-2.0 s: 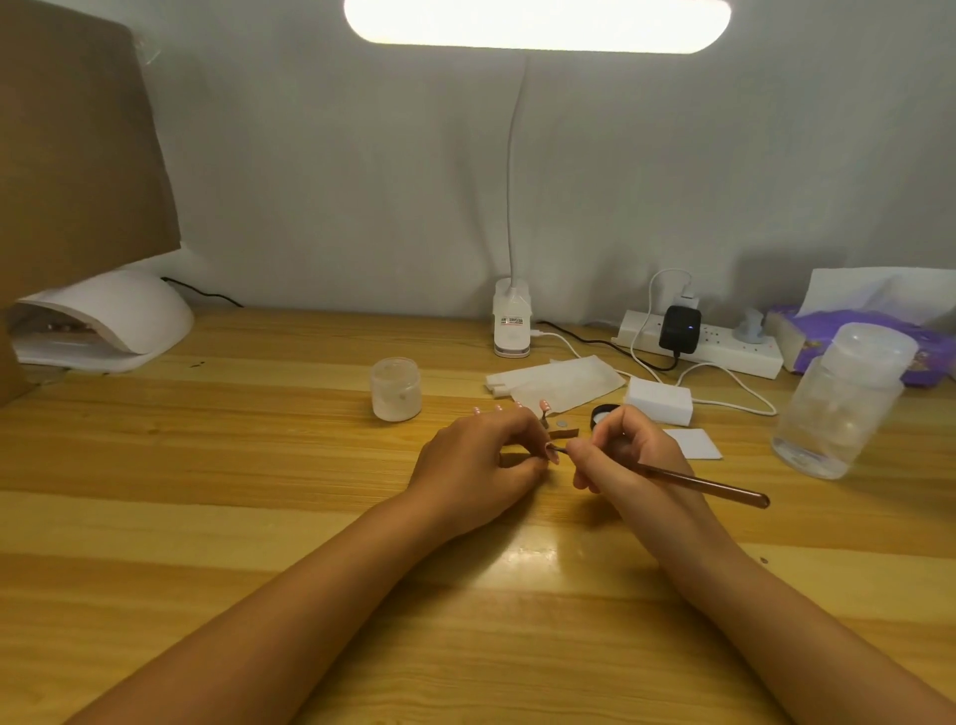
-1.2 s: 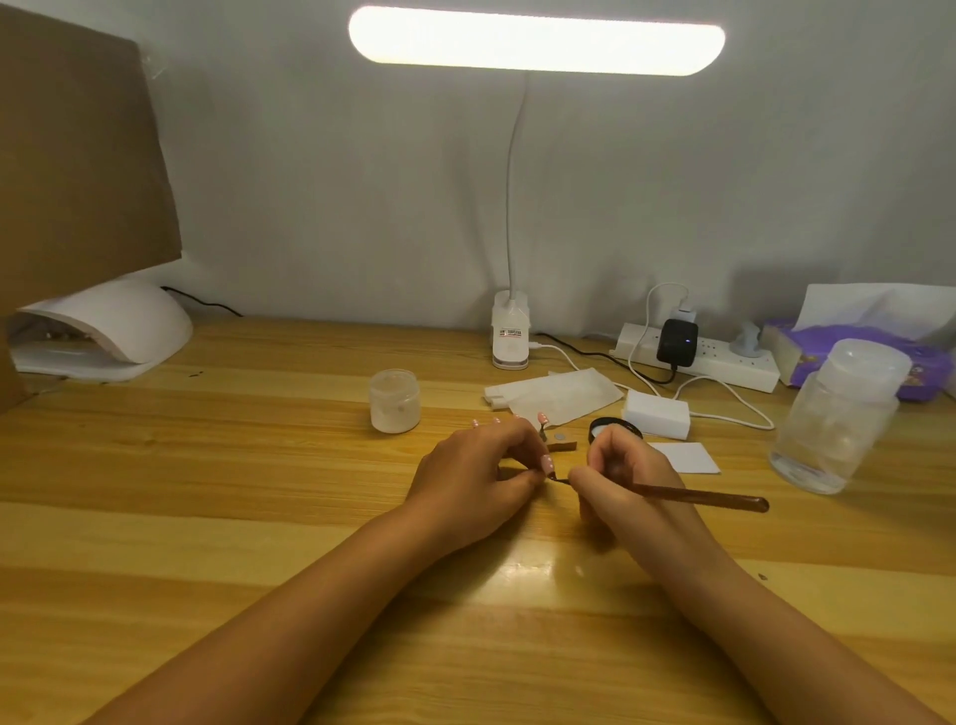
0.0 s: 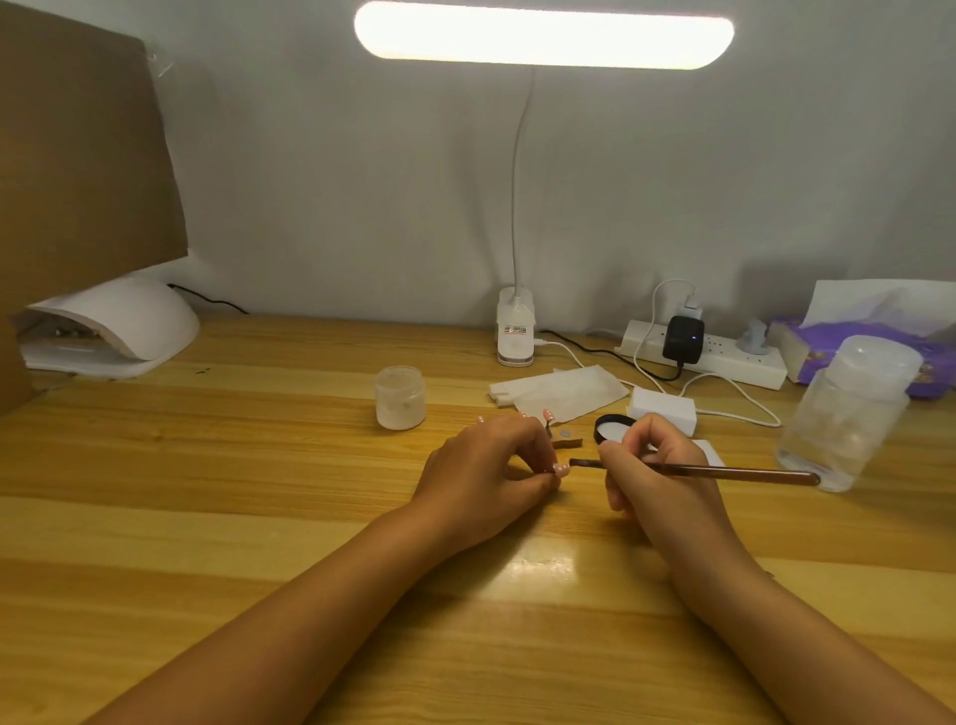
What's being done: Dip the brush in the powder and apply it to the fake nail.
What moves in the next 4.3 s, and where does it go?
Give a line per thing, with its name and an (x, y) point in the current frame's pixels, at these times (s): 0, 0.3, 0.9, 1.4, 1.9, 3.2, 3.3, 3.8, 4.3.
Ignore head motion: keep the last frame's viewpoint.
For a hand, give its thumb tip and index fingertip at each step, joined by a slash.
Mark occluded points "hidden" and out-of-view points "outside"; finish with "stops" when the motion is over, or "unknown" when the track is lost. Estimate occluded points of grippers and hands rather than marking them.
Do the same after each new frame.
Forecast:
rose-gold nail brush: (695, 471) (675, 477) (676, 477) (678, 474) (679, 472) (632, 473) (639, 469) (632, 472) (631, 472)
long nail-stand base bar: (557, 444) (557, 444) (557, 444) (557, 444) (557, 444) (528, 446) (528, 445) (555, 465) (560, 469)
pink fake nail on metal peg: (559, 469) (554, 470) (555, 469) (555, 472) (558, 476) (589, 438) (600, 431) (601, 443) (605, 448)
left hand: (569, 472)/(557, 468) (561, 475)/(557, 468) (561, 475)/(561, 468) (560, 472)/(562, 469) (562, 475)/(562, 471) (525, 436)/(522, 393) (521, 434)/(508, 395) (527, 458)/(541, 420) (534, 460)/(549, 427)
right hand: (595, 445)/(607, 460) (581, 451)/(596, 462) (584, 449)/(598, 463) (583, 453)/(596, 465) (588, 459)/(601, 467) (583, 448)/(605, 405) stops

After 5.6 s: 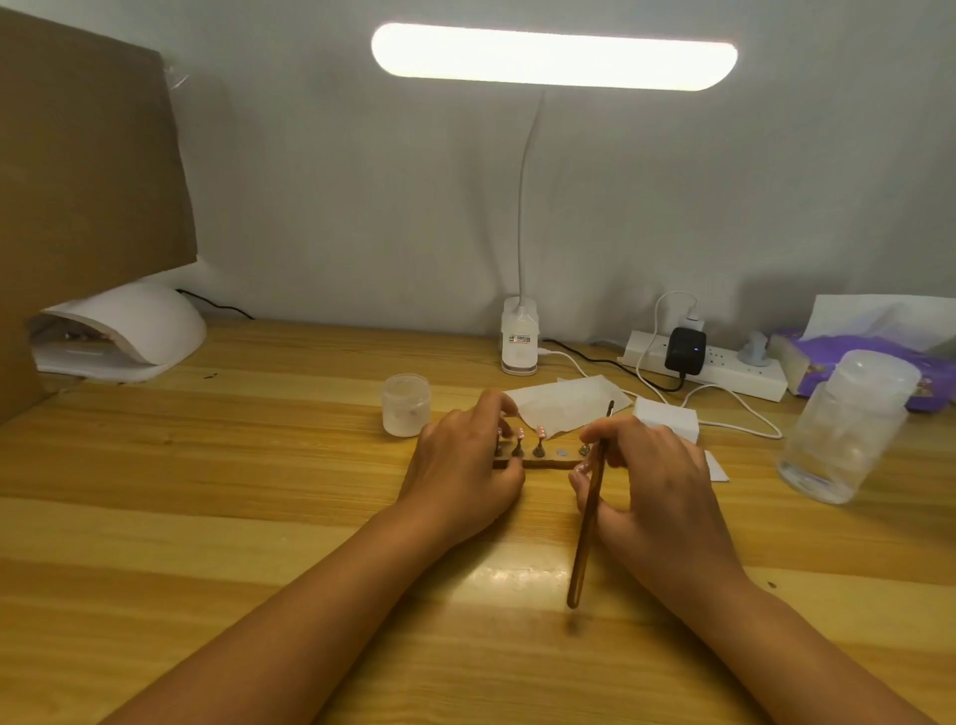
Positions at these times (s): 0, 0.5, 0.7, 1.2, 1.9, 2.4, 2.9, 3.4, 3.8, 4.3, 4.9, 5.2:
rose-gold nail brush: (592, 505) (596, 514) (595, 521) (705, 487) (689, 484) (697, 481) (684, 484) (706, 481) (688, 488) (688, 485) (685, 488) (684, 492)
long nail-stand base bar: (541, 463) (552, 465) (557, 465) (573, 467) stops
pink fake nail on metal peg: (583, 469) (582, 471) (579, 471) (570, 477) stops
left hand: (528, 454)/(524, 404) (579, 495)/(581, 470) (566, 489)/(574, 477) stops
right hand: (571, 488)/(579, 443) (566, 483)/(584, 449) (557, 484)/(584, 453) (608, 433)/(618, 440) (590, 466)/(601, 475) (605, 427)/(614, 439) (592, 454)/(601, 470) (609, 436)/(622, 453) (590, 442)/(601, 468) (594, 472)/(609, 482) (590, 470)/(602, 468) (585, 451)/(602, 460)

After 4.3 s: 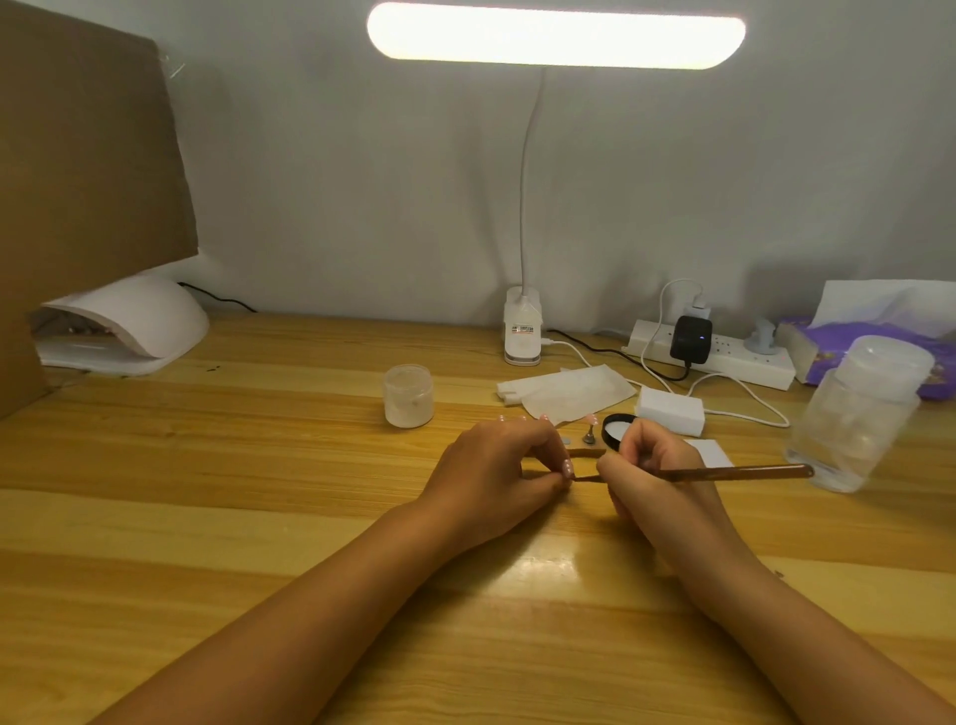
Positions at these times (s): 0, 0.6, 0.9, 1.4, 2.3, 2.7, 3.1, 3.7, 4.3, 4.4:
right hand: (598, 461)/(613, 471) (594, 460)/(606, 457) (588, 440)/(606, 449) (592, 439)/(609, 449) (602, 445)/(619, 452) (610, 446)/(624, 453) (595, 440)/(603, 459) (600, 452)/(608, 465) (588, 464)/(600, 470) (592, 464)/(603, 470)

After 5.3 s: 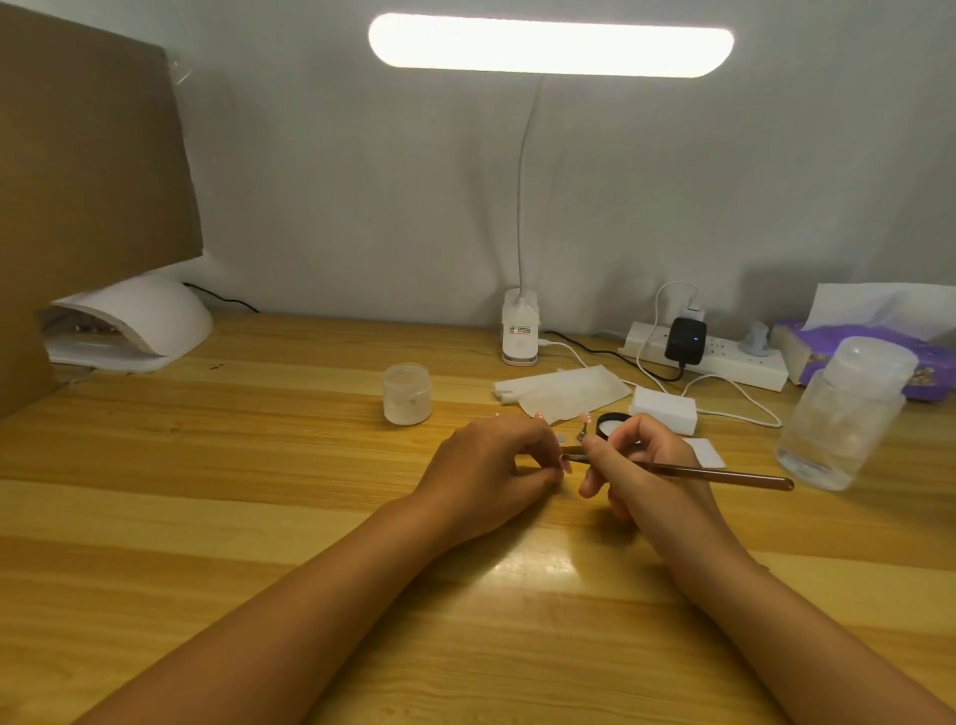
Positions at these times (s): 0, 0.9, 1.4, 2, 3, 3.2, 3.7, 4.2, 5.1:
rose-gold nail brush: (680, 471) (678, 472) (676, 474) (674, 471) (680, 463) (676, 474) (674, 473) (674, 463) (632, 484)
left hand: (560, 469)/(564, 467) (561, 472)/(563, 464) (561, 471)/(561, 465) (564, 474)/(561, 468) (565, 473)/(563, 464) (563, 473)/(560, 463) (563, 474)/(560, 466) (566, 473)/(560, 465) (566, 468)/(556, 440)
right hand: (583, 432)/(595, 448) (582, 454)/(595, 461) (578, 451)/(592, 457) (582, 456)/(593, 456) (588, 451)/(599, 450) (573, 445)/(589, 451) (574, 451)/(588, 452) (585, 449)/(594, 450) (577, 452)/(587, 413)

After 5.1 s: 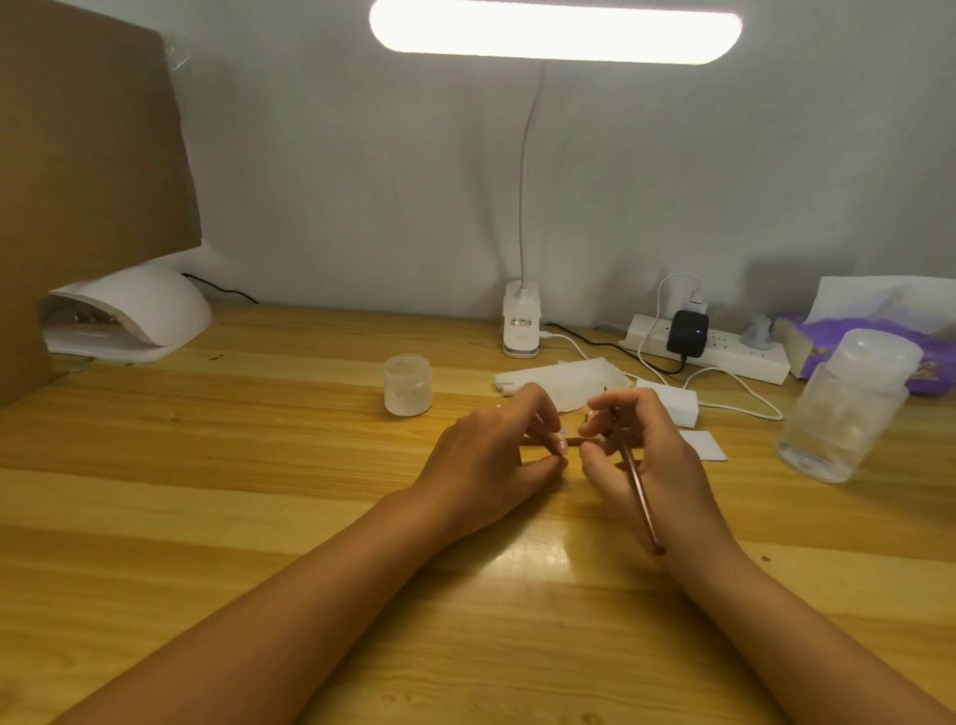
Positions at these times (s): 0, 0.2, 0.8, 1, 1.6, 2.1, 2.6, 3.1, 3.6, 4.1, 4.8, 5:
rose-gold nail brush: (633, 475) (606, 487) (646, 473) (632, 481) (626, 478) (610, 486) (591, 492) (582, 492) (586, 490) (685, 454) (680, 468) (679, 463)
long nail-stand base bar: (541, 441) (541, 441) (545, 440) (545, 442) (568, 455) (566, 461) (567, 466) (558, 451) (575, 447) stops
pink fake nail on metal peg: (586, 417) (586, 417) (586, 417) (586, 417) (612, 441) hidden hidden hidden hidden (602, 426) stops
pink fake nail on metal peg: (562, 445) (563, 453) (610, 431) (596, 440) (593, 437) (581, 427) stops
pink fake nail on metal peg: hidden hidden (553, 428) (553, 428) (553, 428) (553, 428) (576, 443) (579, 443) (584, 454) (576, 454) stops
left hand: (567, 460)/(557, 431) (566, 464)/(550, 427) (526, 433)/(506, 381) (520, 435)/(509, 395) (547, 455)/(555, 430) (551, 457)/(558, 432) (553, 457)/(559, 411) (546, 445)/(543, 399) (588, 477)/(571, 455) (572, 464)/(571, 463) stops
right hand: (578, 444)/(589, 404) (555, 463)/(565, 415) (594, 437)/(615, 398) (584, 444)/(600, 406) (585, 446)/(598, 403) (571, 458)/(577, 405) (573, 465)/(573, 415) (566, 467)/(572, 416) (571, 473)/(586, 424) (612, 406)/(600, 436) (577, 437)/(590, 449) (577, 453)/(593, 459)

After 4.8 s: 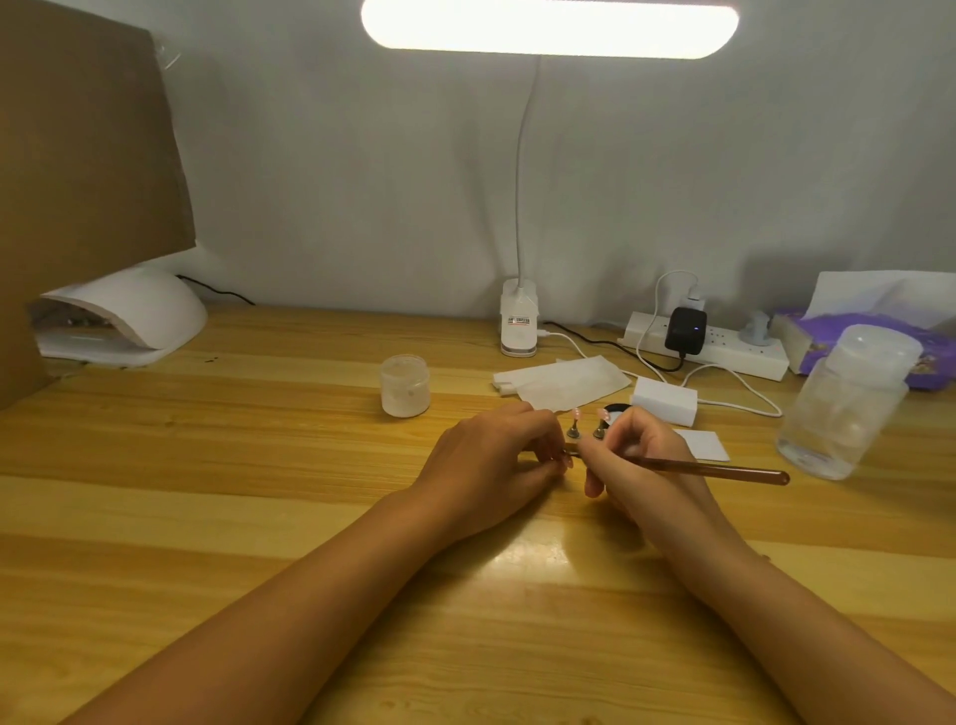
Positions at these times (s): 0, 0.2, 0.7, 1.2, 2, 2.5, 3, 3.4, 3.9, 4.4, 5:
rose-gold nail brush: (680, 466) (679, 462) (673, 463) (671, 463) (678, 472) (687, 466) (703, 447) (695, 449) (683, 450) stops
right hand: (576, 437)/(589, 449) (576, 452)/(592, 458) (574, 454)/(596, 459) (571, 452)/(593, 456) (572, 446)/(591, 449) (605, 410)/(617, 406) (611, 423)/(613, 443) (611, 409)/(612, 416) (589, 430)/(601, 444) (601, 429)/(612, 443) (603, 436)/(611, 447)

